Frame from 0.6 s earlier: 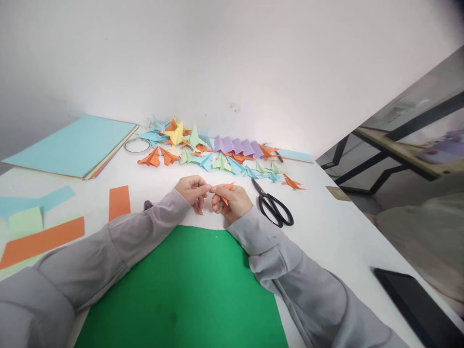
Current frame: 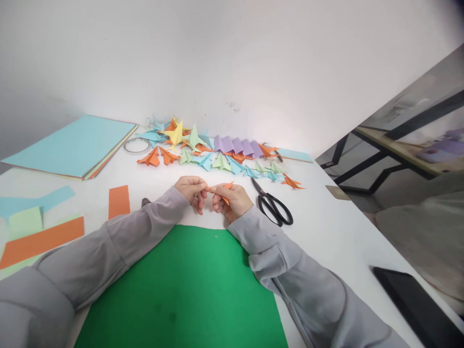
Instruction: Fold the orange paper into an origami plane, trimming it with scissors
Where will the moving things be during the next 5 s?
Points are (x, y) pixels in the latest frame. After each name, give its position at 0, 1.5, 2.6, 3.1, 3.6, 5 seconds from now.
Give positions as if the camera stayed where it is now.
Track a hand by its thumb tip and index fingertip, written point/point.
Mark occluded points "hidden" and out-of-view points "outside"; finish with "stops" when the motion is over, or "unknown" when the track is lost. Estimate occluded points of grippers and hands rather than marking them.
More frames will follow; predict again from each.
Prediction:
orange origami paper plane: (223, 192) (219, 192) (209, 191) (207, 190) (208, 189) (214, 192)
left hand: (207, 185)/(207, 189) (215, 187)/(204, 192) (215, 188)/(201, 194) (215, 188)/(201, 194) (214, 188)/(203, 191) (215, 194)/(208, 202)
right hand: (208, 188)/(210, 192) (208, 190)/(211, 195) (212, 187)/(211, 198) (211, 188)/(211, 194) (217, 178)/(211, 194) (213, 182)/(218, 201)

